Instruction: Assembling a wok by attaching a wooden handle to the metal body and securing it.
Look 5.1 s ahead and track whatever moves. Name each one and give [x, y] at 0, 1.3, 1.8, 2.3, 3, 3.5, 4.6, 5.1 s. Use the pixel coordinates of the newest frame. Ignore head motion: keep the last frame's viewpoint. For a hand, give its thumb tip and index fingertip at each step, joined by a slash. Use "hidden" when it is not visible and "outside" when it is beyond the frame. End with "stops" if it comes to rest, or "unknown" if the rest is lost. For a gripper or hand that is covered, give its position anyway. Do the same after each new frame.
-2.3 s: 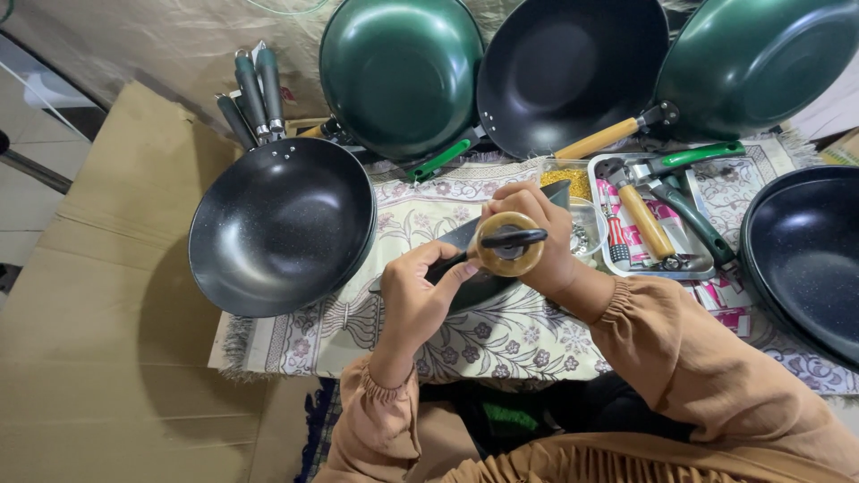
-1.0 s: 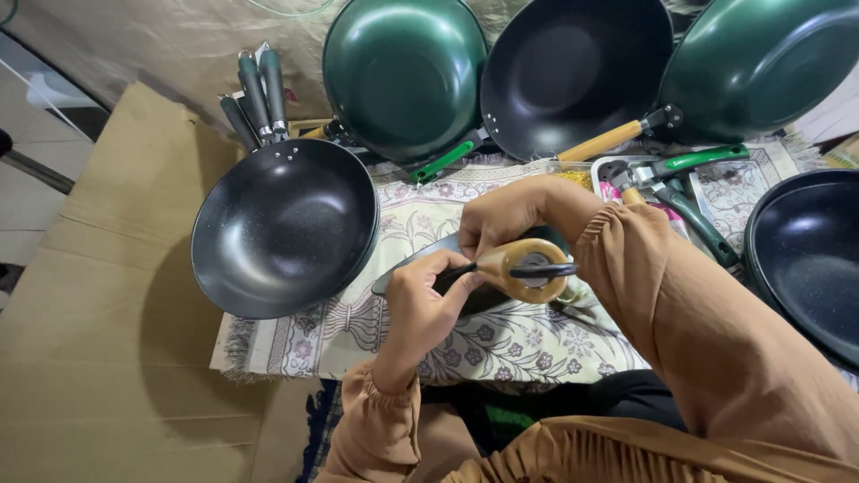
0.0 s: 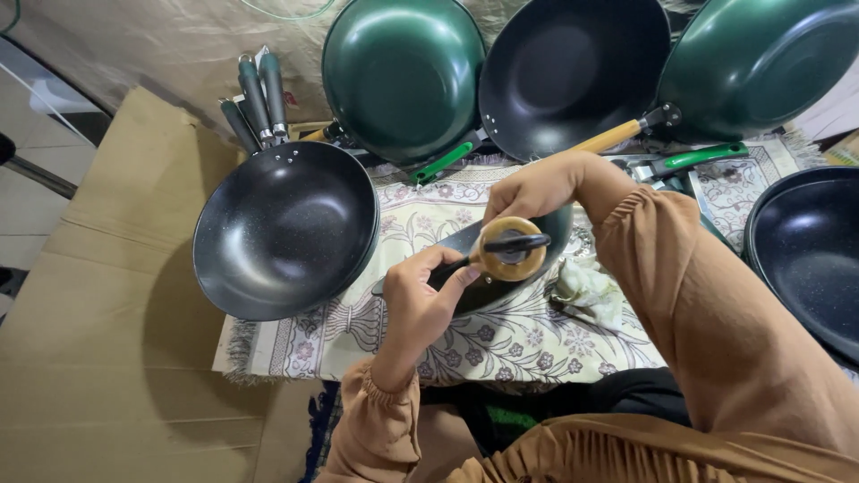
green wok body: [475, 263] [487, 265] [480, 266] [511, 223] [489, 217] stops
wooden handle with black hanging loop: [509, 248] [512, 234] [503, 239] [461, 282] [438, 303] [448, 305] [455, 311] [453, 312]
left hand: [477, 262]/[471, 275] [488, 281]/[468, 278] [496, 277]/[475, 284] [499, 283]/[480, 295] [492, 263]/[462, 285] [495, 274]/[468, 294] [494, 278]/[480, 309] [493, 276]/[471, 310]
right hand: [485, 241]/[504, 260] [480, 251]/[492, 262] [503, 242]/[496, 219] [616, 174]/[624, 162] [576, 235]/[566, 232] [569, 248]/[563, 233] [576, 230]/[568, 232] [574, 230]/[568, 233]

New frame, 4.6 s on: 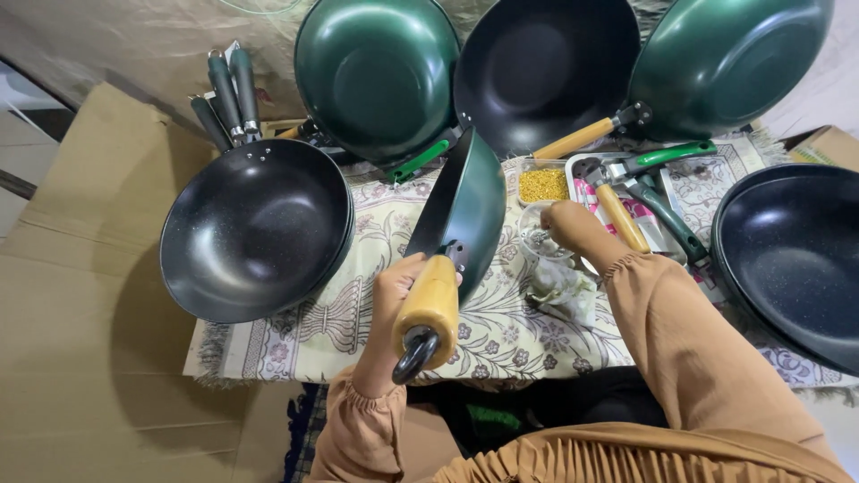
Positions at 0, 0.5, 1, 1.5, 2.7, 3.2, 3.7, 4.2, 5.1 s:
small metal nut: hidden hidden hidden hidden [529, 198] [464, 261] [462, 264] stops
right hand: [554, 226]/[546, 229] [551, 227]/[546, 230] [542, 241]/[528, 236] [535, 247]/[527, 248] [529, 207]/[534, 196] [468, 258]/[465, 259] [465, 259]/[465, 265] [467, 263]/[468, 271] [463, 260]/[462, 263]

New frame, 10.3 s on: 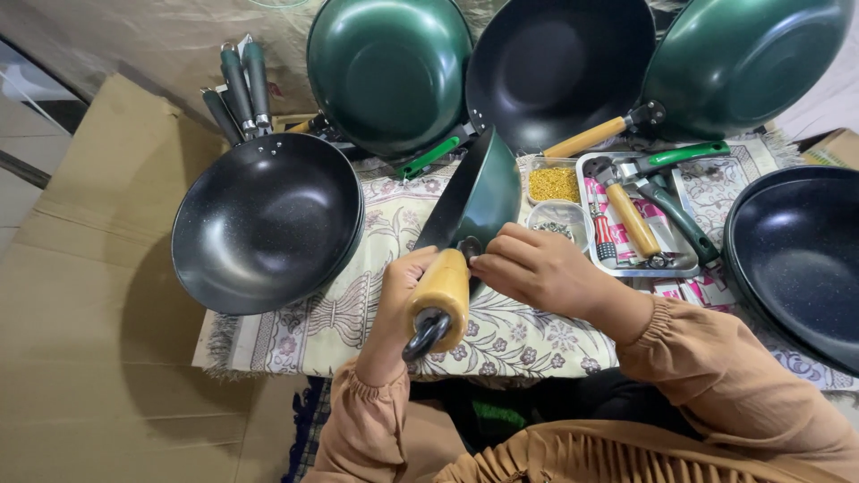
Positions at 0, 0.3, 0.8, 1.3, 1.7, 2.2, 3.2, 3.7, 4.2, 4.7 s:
left hand: [474, 278]/[451, 307] [473, 280]/[452, 308] [471, 283]/[443, 307] [469, 289]/[446, 306] [458, 306]/[439, 306] [459, 305]/[443, 305] [475, 304]/[448, 294] [473, 293]/[447, 296] stops

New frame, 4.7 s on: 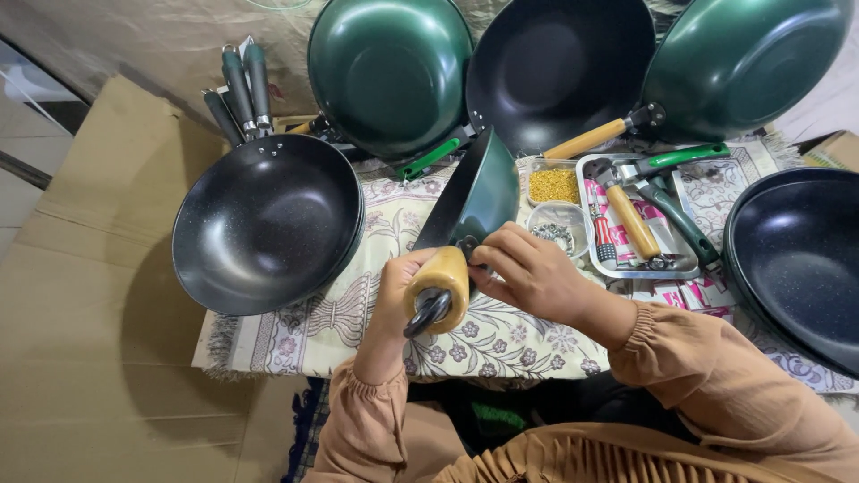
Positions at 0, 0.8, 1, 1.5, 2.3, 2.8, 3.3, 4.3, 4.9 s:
green wok body: [474, 209] [474, 221] [475, 223] [473, 228] [471, 243] [465, 247] [461, 243] [471, 231] [469, 231]
wooden handle with black hanging loop: [439, 288] [467, 304] [464, 296] [472, 291] [477, 306] [458, 282] [446, 286] [436, 266] [432, 263]
left hand: [474, 290]/[452, 298] [463, 277]/[468, 283] [461, 269]/[460, 291] [447, 279]/[459, 282] [461, 286]/[467, 282] [469, 274]/[463, 269] [465, 276]/[449, 264] [430, 252]/[432, 288] [433, 249]/[430, 289]
right hand: [471, 260]/[471, 254] [465, 292]/[446, 255] [473, 290]/[449, 258] [461, 285]/[447, 258] [486, 275]/[489, 244] [476, 263]/[483, 244] [506, 202]/[511, 179] [551, 242]/[544, 239] [563, 236]/[563, 237]

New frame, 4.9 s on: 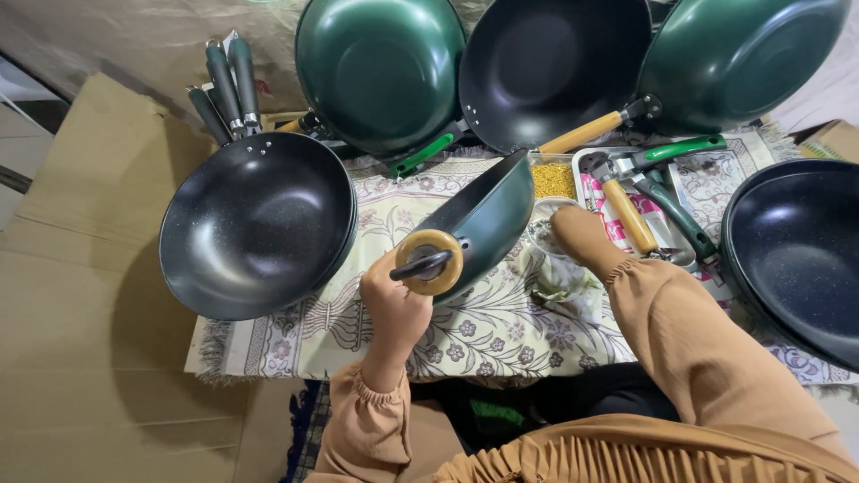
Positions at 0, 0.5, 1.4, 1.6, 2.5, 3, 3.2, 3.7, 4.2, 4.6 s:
green wok body: [467, 228] [468, 227] [452, 255] stops
wooden handle with black hanging loop: [429, 262] [432, 263] [507, 312] [507, 313] [532, 319] [531, 320] [523, 314] [527, 317] [516, 323] [505, 320]
left hand: [431, 247]/[428, 288] [433, 247]/[429, 288] [470, 278]/[469, 275] [472, 276]/[471, 275] [484, 277]/[483, 278] [484, 276]/[483, 279] [480, 274]/[481, 276] [483, 275]/[483, 277] [478, 280]/[480, 273] [472, 278]/[475, 271]
right hand: [560, 231]/[560, 232] [553, 229]/[556, 224] [479, 254]/[475, 249] [477, 257]/[473, 254] [486, 263]/[487, 263] [485, 267]/[486, 268] [484, 264]/[485, 266] [489, 272]/[485, 269] [492, 267]/[483, 269] [482, 261]/[473, 265]

